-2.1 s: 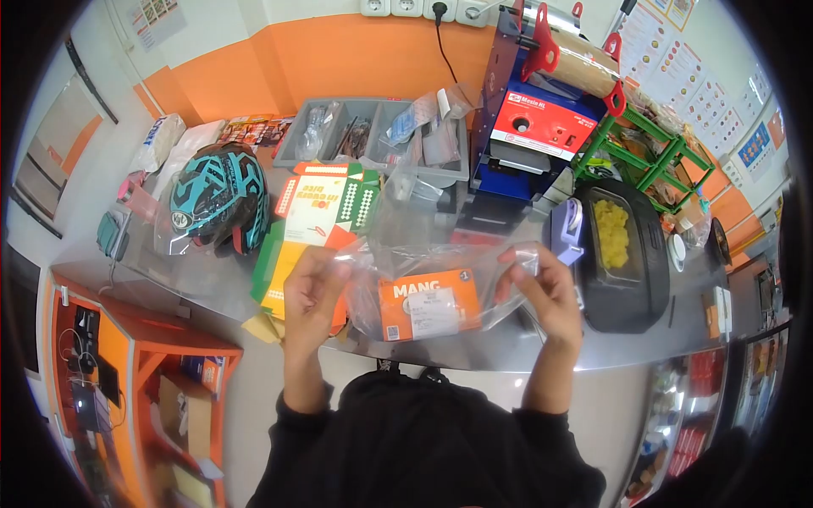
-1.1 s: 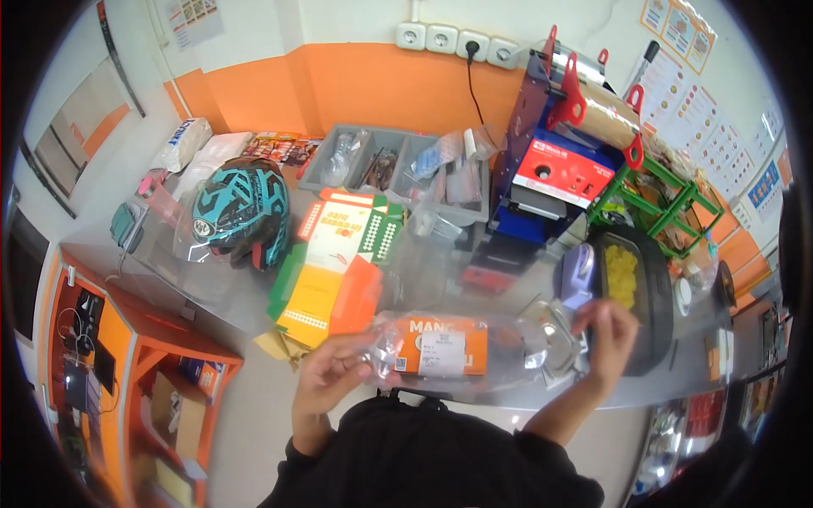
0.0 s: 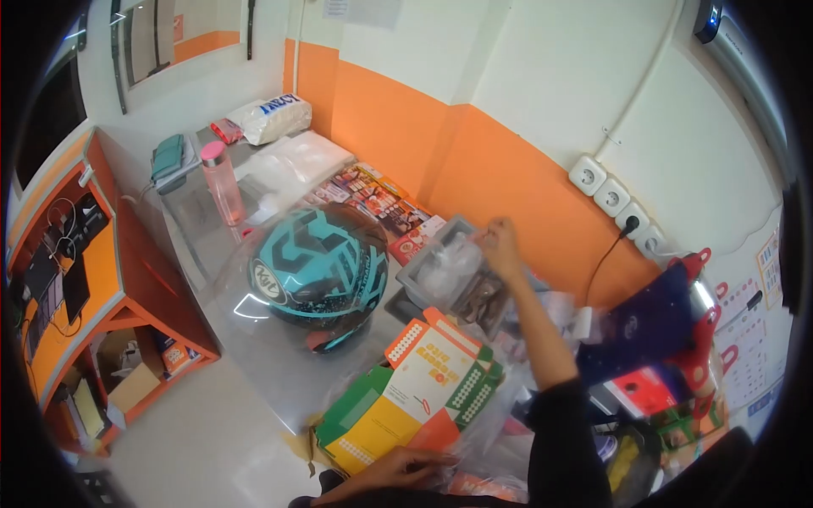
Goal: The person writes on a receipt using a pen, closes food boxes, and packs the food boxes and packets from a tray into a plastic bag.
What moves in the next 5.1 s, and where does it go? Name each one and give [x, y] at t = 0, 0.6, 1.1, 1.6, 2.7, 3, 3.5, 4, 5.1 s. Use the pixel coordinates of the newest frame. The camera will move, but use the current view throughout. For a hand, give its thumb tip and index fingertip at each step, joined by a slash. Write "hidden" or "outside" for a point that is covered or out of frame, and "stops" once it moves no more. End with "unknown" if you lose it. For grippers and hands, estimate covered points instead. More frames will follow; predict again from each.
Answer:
clear plastic bag: [489, 470] [485, 468] [481, 467] [485, 468] outside outside outside outside outside
clear packet of plastic cutlery: [457, 260] [458, 260] [449, 265] [472, 272] [495, 468] hidden hidden hidden hidden
right hand: [472, 238]/[480, 238] [482, 271]/[489, 262] [448, 284]/[449, 278] [465, 254]/[469, 256] [484, 478]/[482, 465] [506, 480]/[497, 466] [468, 475]/[475, 470] outside/[579, 493] outside

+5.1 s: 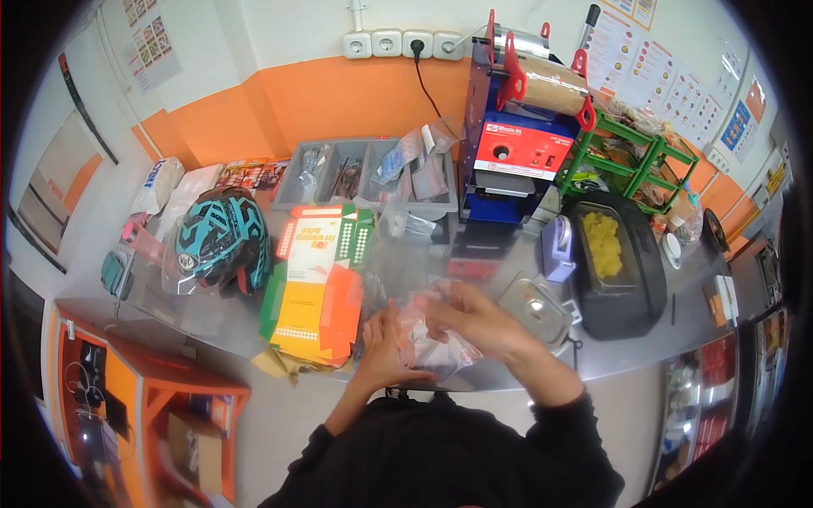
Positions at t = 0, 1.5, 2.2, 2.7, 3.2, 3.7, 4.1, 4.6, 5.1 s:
clear plastic bag: [429, 337] [429, 319] [431, 277] [445, 268] [434, 323] [422, 318] stops
orange and blue food box with receipt: [432, 343] [432, 343] [405, 294] [437, 279] [422, 326] stops
left hand: [431, 375]/[391, 306] [417, 326]/[420, 304] [426, 245]/[436, 221] [473, 189]/[457, 177] [433, 325]/[442, 304] [430, 319]/[429, 299] [403, 322]/[418, 305] stops
right hand: [419, 308]/[415, 312] [552, 335]/[542, 335] [473, 316]/[427, 288] [428, 329]/[432, 296] [399, 382]/[381, 363] [427, 311]/[425, 287] [440, 252]/[425, 243] [431, 191]/[429, 192] [435, 186]/[437, 188]

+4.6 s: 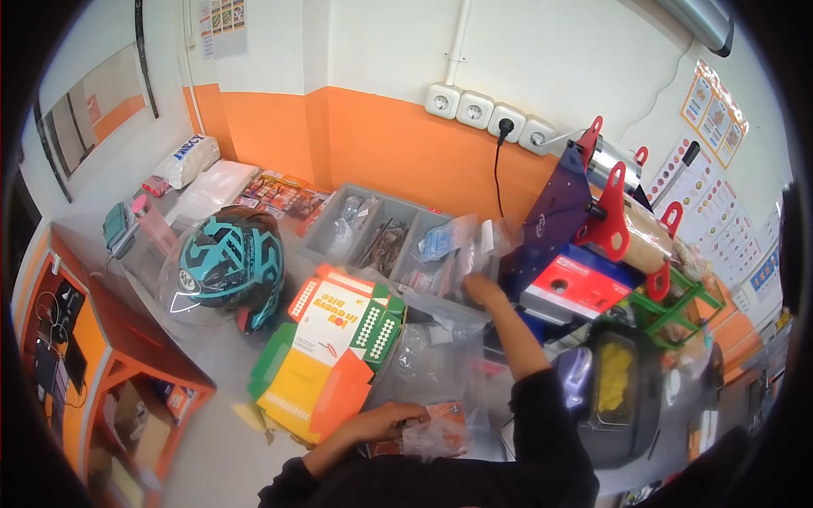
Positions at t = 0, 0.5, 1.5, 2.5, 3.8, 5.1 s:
right hand: [468, 289]/[466, 287] [474, 285]/[475, 286] [448, 426]/[449, 421] [444, 447]/[441, 440] [427, 444]/[440, 423] [426, 441]/[435, 435]

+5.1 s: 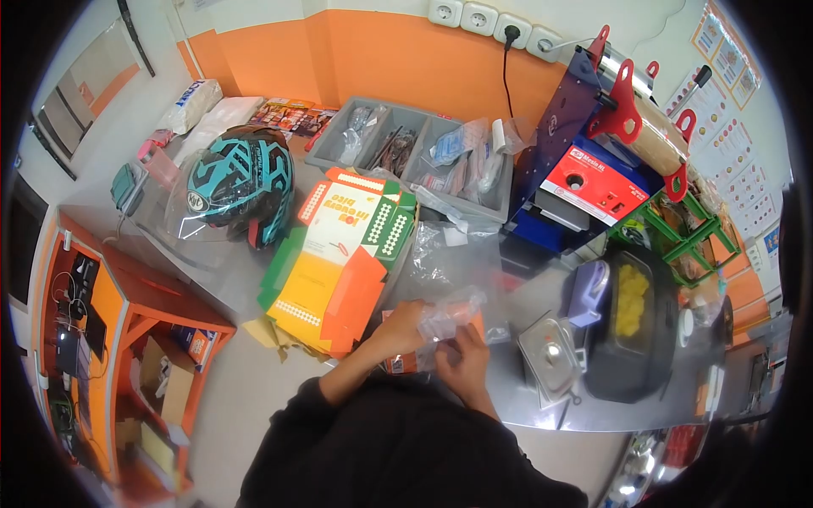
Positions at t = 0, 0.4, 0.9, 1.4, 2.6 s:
clear plastic bag: [442, 330] [440, 329] [437, 332] [439, 331] [428, 342]
left hand: [435, 332]/[438, 310] [441, 329]/[435, 317] [436, 330]/[430, 316] [432, 330]/[432, 318] [421, 326]/[424, 298]
right hand: [442, 342]/[451, 334] [436, 349]/[442, 345] [437, 369]/[446, 369] [446, 356]/[443, 346] [434, 333]/[445, 305]

